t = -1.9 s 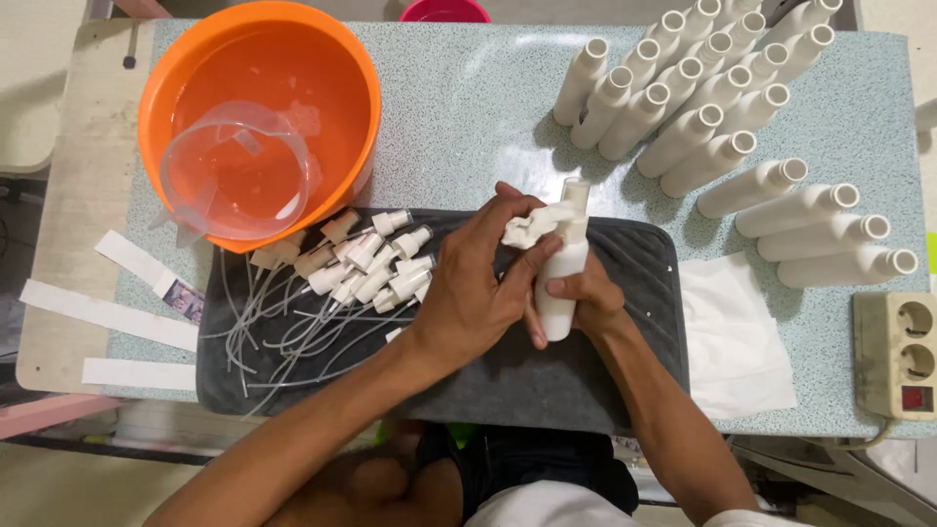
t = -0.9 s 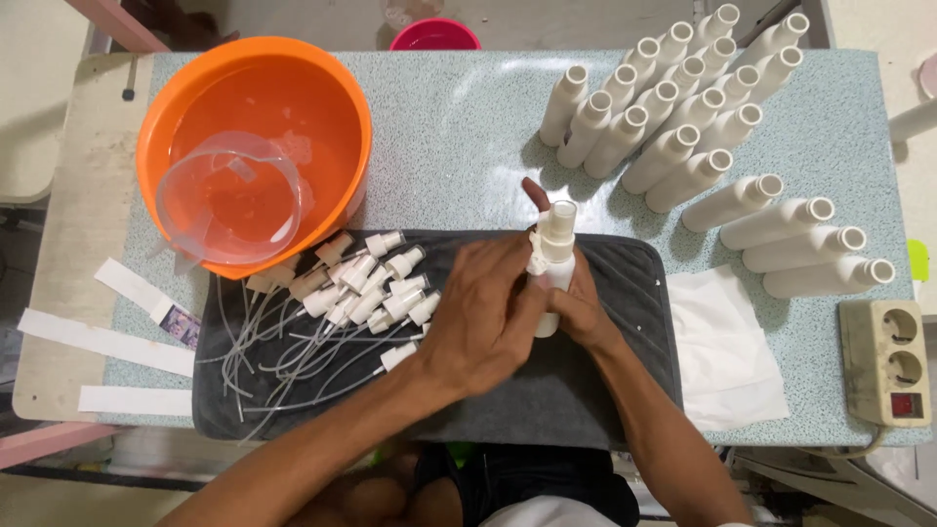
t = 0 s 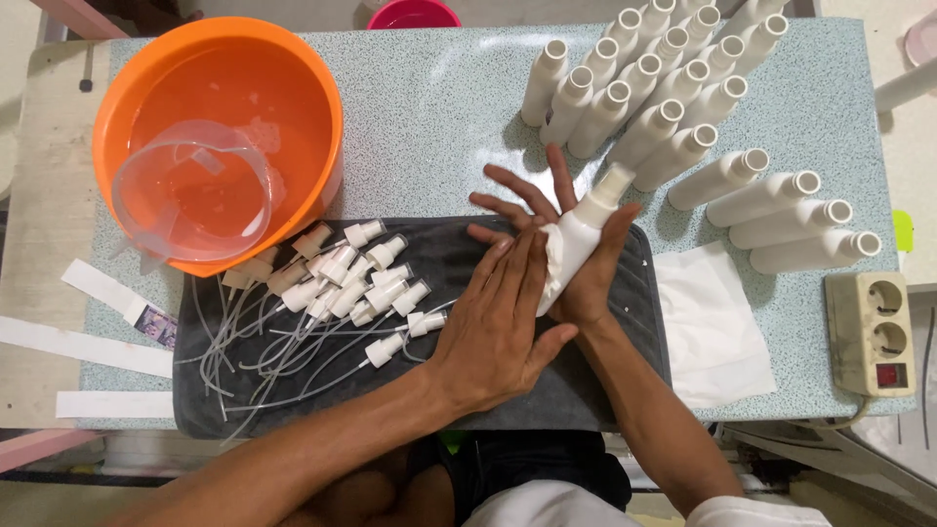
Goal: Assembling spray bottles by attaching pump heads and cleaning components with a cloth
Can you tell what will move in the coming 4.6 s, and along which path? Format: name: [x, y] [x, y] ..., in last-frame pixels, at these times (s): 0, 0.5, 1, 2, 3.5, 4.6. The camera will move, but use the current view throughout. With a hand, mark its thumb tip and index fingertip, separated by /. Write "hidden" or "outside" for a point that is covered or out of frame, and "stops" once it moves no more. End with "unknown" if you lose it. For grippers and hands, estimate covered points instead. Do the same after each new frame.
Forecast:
white spray bottle with pump head: [580, 237] [580, 237] [595, 244] [564, 232] [545, 233] [540, 226]
crumpled white wiping tissue: [552, 261] [557, 256] [531, 293] [509, 287] [466, 272] [537, 248]
left hand: [578, 326]/[548, 237] [578, 326]/[553, 239] [514, 321]/[533, 283] [508, 306]/[500, 300] [448, 268]/[467, 260] [523, 300]/[539, 258]
right hand: [633, 211]/[550, 142] [621, 211]/[532, 153] [682, 214]/[583, 209] [650, 223]/[533, 174] [585, 195]/[513, 182] [573, 197]/[520, 210]

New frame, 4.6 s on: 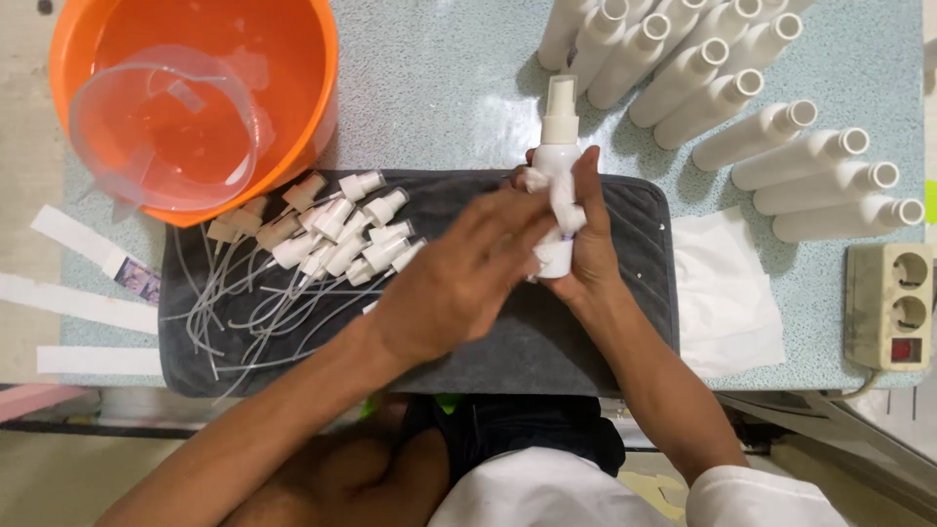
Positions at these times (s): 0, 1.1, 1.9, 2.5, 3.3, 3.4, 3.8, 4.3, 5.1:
white spray bottle with pump head: [556, 183] [536, 200] [535, 197] [542, 186] [539, 217] [528, 199] [535, 191] [549, 210] [554, 192]
crumpled white wiping tissue: [556, 205] [589, 202] [582, 193] [592, 188] [569, 178] [593, 222] [584, 236] [563, 187] [598, 247]
left hand: [536, 263]/[559, 217] [535, 268]/[571, 225] [554, 258]/[578, 209] [558, 260]/[586, 207] [541, 271]/[561, 207] [555, 310]/[581, 251] [557, 312]/[588, 257] [548, 287]/[558, 215] [559, 331]/[586, 269]
right hand: [595, 150]/[535, 164] [580, 152]/[477, 150] [656, 137]/[504, 154] [647, 134]/[508, 138] [597, 140]/[527, 183] [624, 132]/[455, 162] [631, 135]/[470, 147] [586, 146]/[493, 146] [590, 147]/[505, 137]

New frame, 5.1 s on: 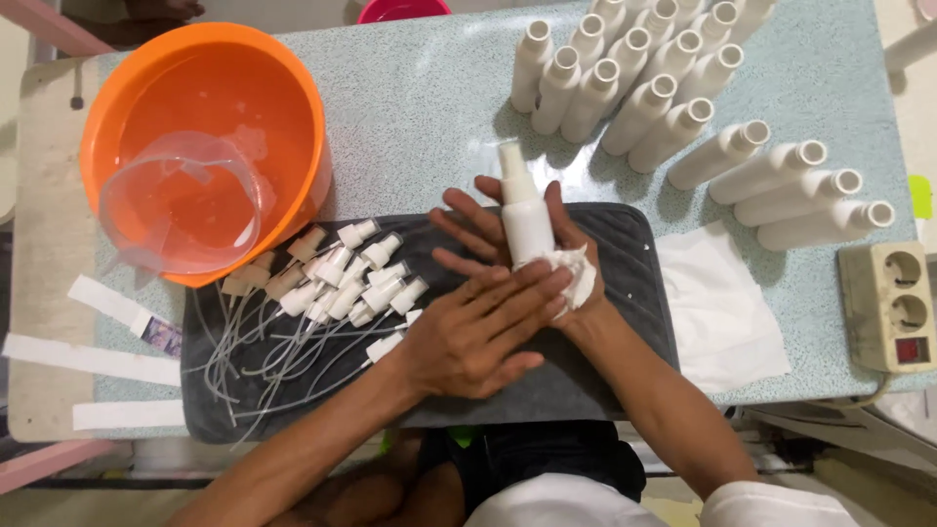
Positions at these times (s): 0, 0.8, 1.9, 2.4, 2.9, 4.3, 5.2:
white spray bottle with pump head: [527, 227] [528, 247] [525, 224] [532, 254] [541, 233] [523, 236] [539, 239]
crumpled white wiping tissue: [571, 275] [541, 221] [580, 280] [556, 225] [597, 294] [573, 270] [594, 276]
left hand: [542, 357]/[563, 296] [516, 301]/[530, 241] [550, 354]/[571, 302] [524, 310]/[546, 249] [558, 370]/[584, 317] [536, 339]/[558, 289] [556, 365]/[578, 298]
right hand: [556, 184]/[477, 182] [550, 194]/[472, 192] [553, 183]/[470, 183] [562, 216]/[457, 200] [571, 186]/[464, 199] [575, 176]/[456, 203] [569, 188]/[458, 197]

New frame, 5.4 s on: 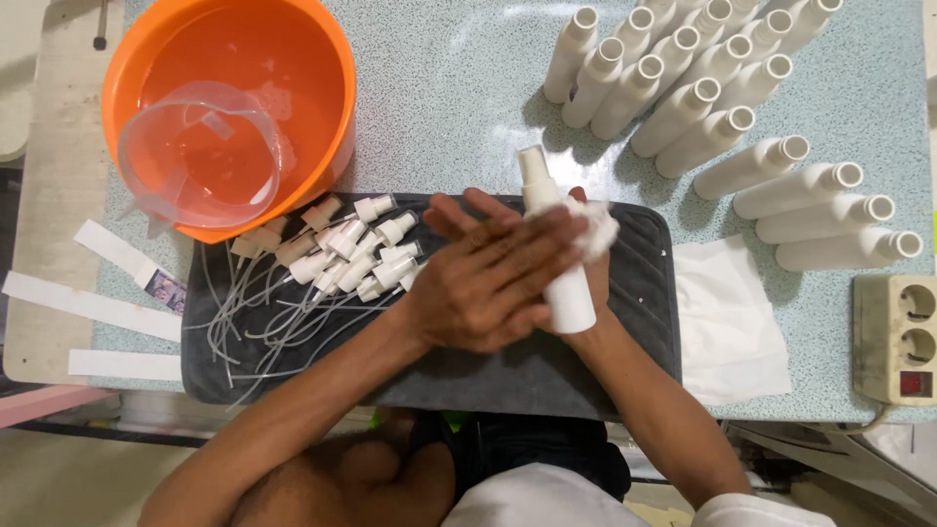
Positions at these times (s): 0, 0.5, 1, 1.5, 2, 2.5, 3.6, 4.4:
white spray bottle with pump head: [556, 249] [569, 228] [573, 251] [585, 224] [558, 235] [544, 232] stops
crumpled white wiping tissue: [591, 230] [620, 287] [600, 226] [629, 276] [610, 247] [621, 278] [599, 284] [602, 286]
left hand: [555, 311]/[582, 249] [572, 360]/[604, 307] [559, 303]/[588, 245] [583, 360]/[609, 299] [559, 315]/[588, 268] [576, 355]/[604, 297] [563, 353]/[597, 306] [558, 346]/[596, 303]
right hand: [589, 193]/[477, 190] [591, 187]/[498, 176] [597, 197]/[494, 181] [603, 188]/[517, 176] [580, 194]/[478, 183] [571, 193]/[457, 192] [572, 182]/[467, 183] [569, 183]/[467, 187]

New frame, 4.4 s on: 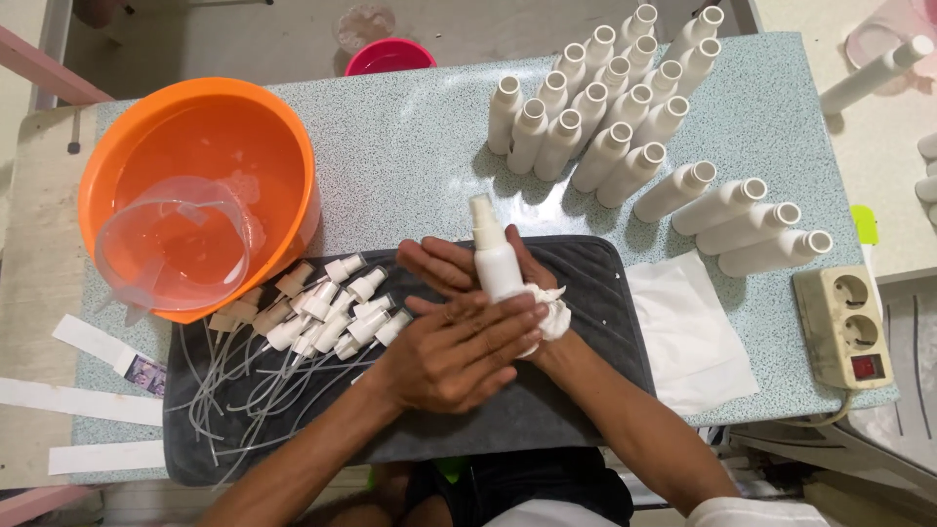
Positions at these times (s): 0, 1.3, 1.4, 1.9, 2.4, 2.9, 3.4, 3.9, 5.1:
white spray bottle with pump head: [499, 269] [492, 263] [484, 265] [460, 274] [477, 268] [470, 264] [472, 271] [460, 244] [476, 225]
crumpled white wiping tissue: [549, 312] [465, 297] [427, 255] [499, 273] [388, 265] [403, 306] [434, 330] [421, 323] [406, 318]
left hand: [518, 372]/[547, 328] [430, 330]/[464, 308] [399, 279]/[394, 263] [477, 312]/[510, 297] [348, 246]/[371, 221] [448, 303]/[446, 276] [489, 334]/[472, 325] [475, 317]/[468, 311] [447, 305]/[452, 274]
right hand: [514, 223]/[423, 238] [552, 209]/[448, 227] [544, 221]/[443, 230] [523, 234]/[427, 245] [474, 264]/[438, 230] [449, 274]/[447, 224] [500, 258]/[437, 224] [459, 265]/[436, 252] [447, 273]/[476, 232]

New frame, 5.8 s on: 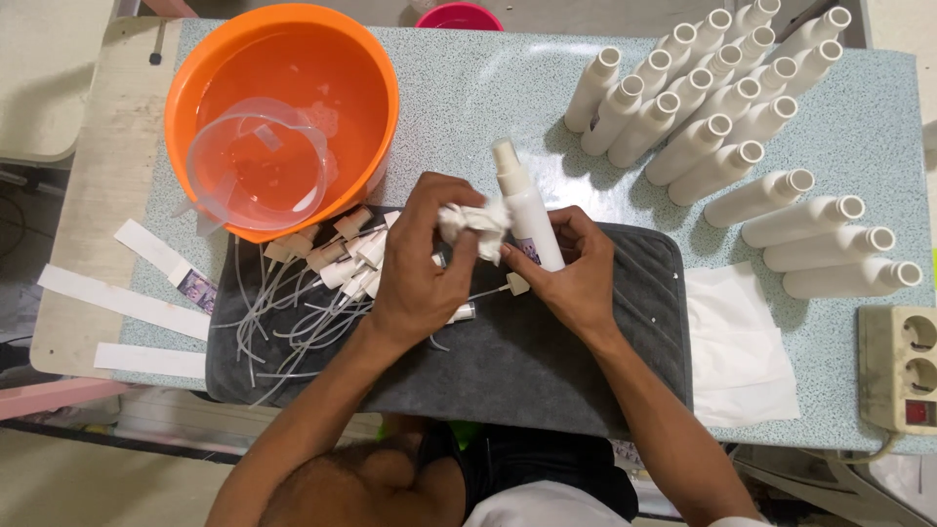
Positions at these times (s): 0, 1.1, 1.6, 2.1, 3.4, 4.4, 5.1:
white spray bottle with pump head: [527, 212] [514, 218] [505, 232] [501, 226] [507, 212] [576, 192] [559, 197]
crumpled white wiping tissue: [476, 225] [544, 259] [523, 238] [525, 250] [529, 256] [518, 307] [443, 300]
left hand: [469, 226]/[480, 197] [543, 247]/[544, 234] [510, 225]/[517, 219] [516, 230]/[516, 224] [529, 237]/[531, 220] [532, 298]/[529, 298] [466, 273]/[482, 262]
right hand: [502, 249]/[533, 229] [515, 266]/[528, 250] [501, 269]/[520, 252] [496, 269]/[516, 250] [503, 263]/[518, 233] [601, 198]/[541, 168] [557, 214]/[541, 181]

